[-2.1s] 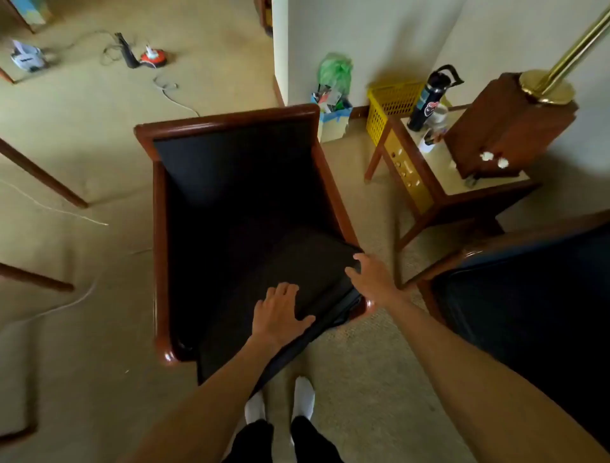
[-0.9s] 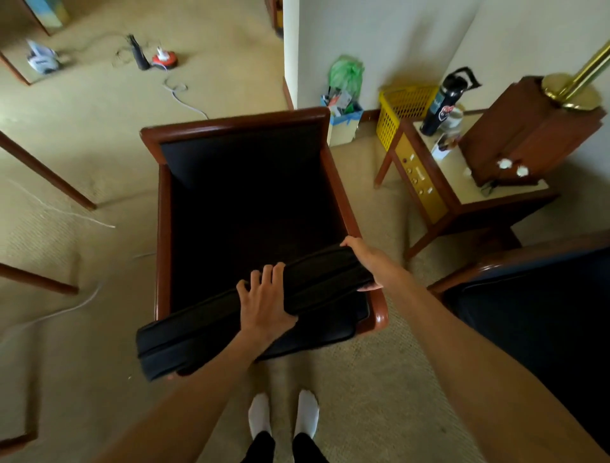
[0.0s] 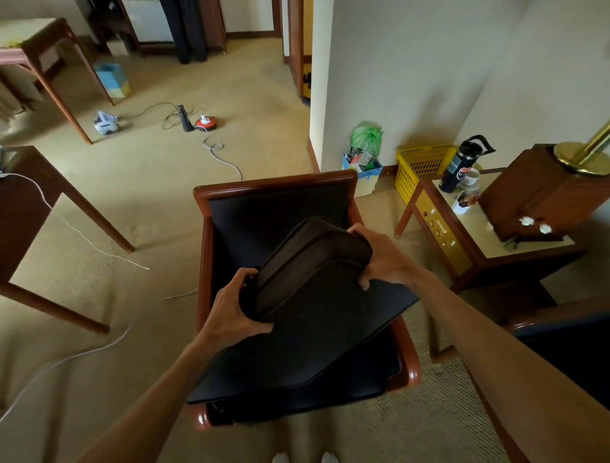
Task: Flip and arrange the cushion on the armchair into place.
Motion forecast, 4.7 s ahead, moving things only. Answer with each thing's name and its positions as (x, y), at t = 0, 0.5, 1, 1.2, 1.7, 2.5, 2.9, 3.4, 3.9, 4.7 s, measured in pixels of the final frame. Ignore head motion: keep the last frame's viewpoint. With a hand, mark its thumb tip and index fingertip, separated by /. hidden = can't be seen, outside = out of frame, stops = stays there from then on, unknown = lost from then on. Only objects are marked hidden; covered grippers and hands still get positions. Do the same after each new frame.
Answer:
black armchair back cushion: (305, 310) (315, 313) (281, 315) (281, 315) (268, 317) (300, 309) (297, 330) (298, 320) (285, 254) (285, 240)
left hand: (273, 325)/(264, 276) (270, 333)/(245, 269) (264, 334)/(262, 273) (244, 341)/(242, 279) (305, 314)/(292, 250) (234, 284)/(259, 242) (248, 336)/(261, 288) (254, 323)/(271, 282) (245, 266)/(252, 230) (253, 260)/(257, 229)
right hand: (357, 287)/(344, 246) (297, 319)/(293, 267) (348, 323)/(348, 272) (336, 310)/(333, 252) (319, 330)/(326, 262) (334, 343)/(347, 309) (300, 351)/(317, 314) (337, 361)/(346, 316) (324, 275)/(325, 241) (328, 252)/(321, 224)

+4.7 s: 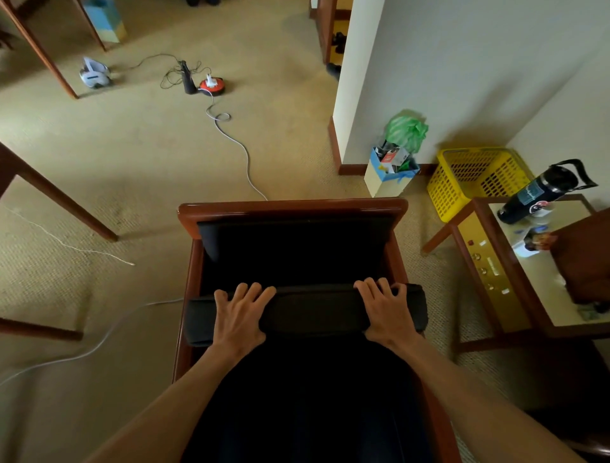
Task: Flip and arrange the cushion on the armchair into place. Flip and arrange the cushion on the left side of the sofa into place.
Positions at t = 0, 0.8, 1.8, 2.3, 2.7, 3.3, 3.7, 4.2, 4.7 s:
black armchair back cushion: (305, 315) (301, 308) (299, 273) (297, 273) (298, 273) (298, 273) (295, 277) (295, 277) hidden
left hand: (256, 344)/(266, 294) (259, 325)/(267, 279) (258, 269)/(265, 228) (260, 267)/(264, 223) (256, 268)/(257, 225) (255, 262)/(258, 225) (272, 242)/(265, 225) (542, 230)/(507, 229) unknown
right hand: (365, 338)/(359, 291) (352, 326)/(348, 281) (337, 270)/(346, 224) (337, 263)/(343, 218) (340, 267)/(353, 229) (340, 260)/(351, 221) (353, 249)/(351, 221) outside unknown

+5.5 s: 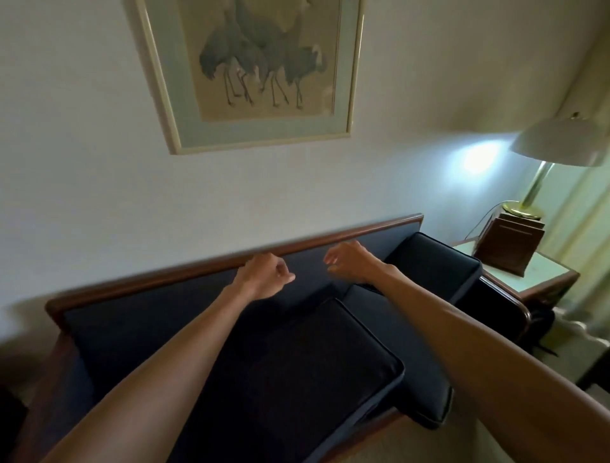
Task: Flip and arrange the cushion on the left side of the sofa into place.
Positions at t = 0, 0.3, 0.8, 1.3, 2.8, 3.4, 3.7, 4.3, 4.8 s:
dark piped sofa back cushion: (300, 382) (300, 382) (300, 382) (318, 378) (296, 347) (290, 332) (281, 320) (216, 317) (167, 336)
left hand: (296, 275)/(288, 281) (321, 323)/(313, 324) (347, 418)/(336, 409) (330, 454)/(327, 444) (281, 337)/(277, 338) (283, 347)/(271, 307) (269, 339)/(264, 301) (188, 328)/(195, 292) (129, 358)/(141, 320)
right hand: (334, 269)/(326, 267) (354, 322)/(347, 319) (376, 411)/(369, 393) (378, 394)/(378, 403) (329, 346)/(315, 309) (312, 327)/(304, 285) (321, 307)/(304, 282) (252, 310)/(251, 288) (205, 335)/(204, 308)

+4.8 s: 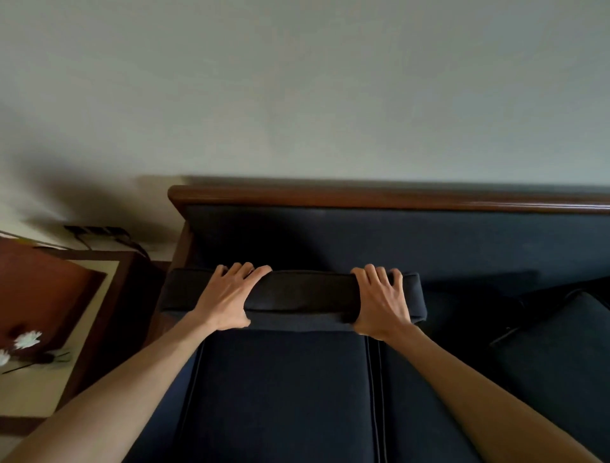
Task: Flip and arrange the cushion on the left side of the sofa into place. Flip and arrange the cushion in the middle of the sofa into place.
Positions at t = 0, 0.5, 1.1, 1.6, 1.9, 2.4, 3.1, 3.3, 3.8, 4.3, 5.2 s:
dark piped sofa back cushion: (295, 299) (277, 285) (279, 256) (279, 255) (278, 254) (278, 251) (280, 256) (386, 287) stops
left hand: (247, 327)/(265, 271) (227, 311)/(247, 259) (241, 260)/(255, 209) (234, 258)/(246, 209) (236, 254)/(244, 200) (237, 248)/(237, 198) (235, 244)/(235, 207) (258, 221)/(253, 193) outside outside outside
right hand: (352, 328)/(356, 279) (331, 311)/(333, 265) (328, 262)/(336, 207) (336, 262)/(336, 211) (339, 258)/(339, 208) (337, 248)/(338, 201) (337, 253)/(339, 205) (339, 222)/(342, 194) outside outside outside

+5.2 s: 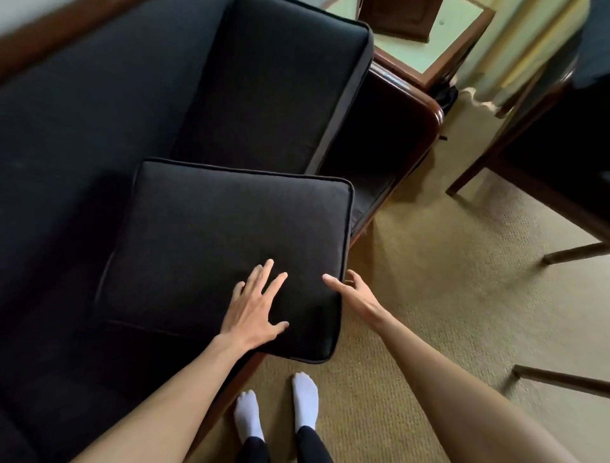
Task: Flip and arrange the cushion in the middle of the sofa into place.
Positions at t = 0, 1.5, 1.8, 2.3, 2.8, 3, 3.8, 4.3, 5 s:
dark piped sofa back cushion: (229, 253) (189, 198) (164, 183) (129, 185) (71, 240) (45, 237) (14, 292) (106, 298) (87, 293)
left hand: (288, 320)/(282, 269) (11, 360)/outside outside outside outside outside unknown
right hand: (323, 278)/(342, 275) (182, 193)/(168, 82) (173, 138)/(87, 43) (120, 124)/(47, 42) outside outside outside outside outside

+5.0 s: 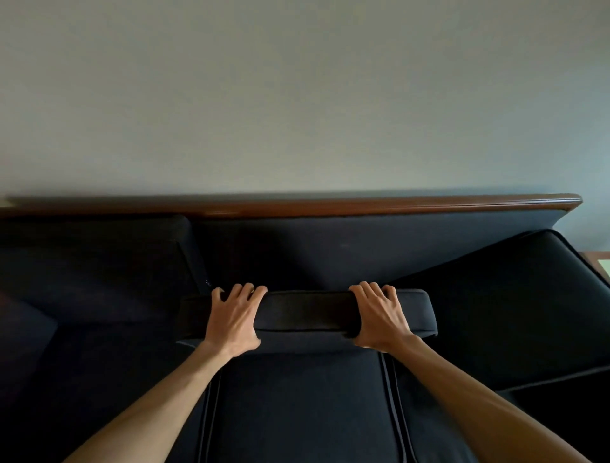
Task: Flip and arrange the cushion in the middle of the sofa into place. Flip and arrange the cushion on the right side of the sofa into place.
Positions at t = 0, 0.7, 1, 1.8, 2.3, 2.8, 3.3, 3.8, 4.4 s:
dark piped sofa back cushion: (307, 320) (303, 290) (300, 271) (298, 270) (292, 267) (278, 266) stops
left hand: (252, 351)/(258, 298) (256, 302)/(262, 258) (265, 263)/(265, 218) (262, 248)/(266, 211) (251, 240)/(257, 210) (251, 238)/(258, 209) (447, 198)/(437, 199) outside (593, 372)/(583, 342)
right hand: (349, 342)/(352, 296) (342, 305)/(347, 256) (339, 257)/(346, 217) (334, 244)/(340, 208) (325, 239)/(329, 207) (327, 237)/(330, 216) (487, 207)/(470, 210) outside outside

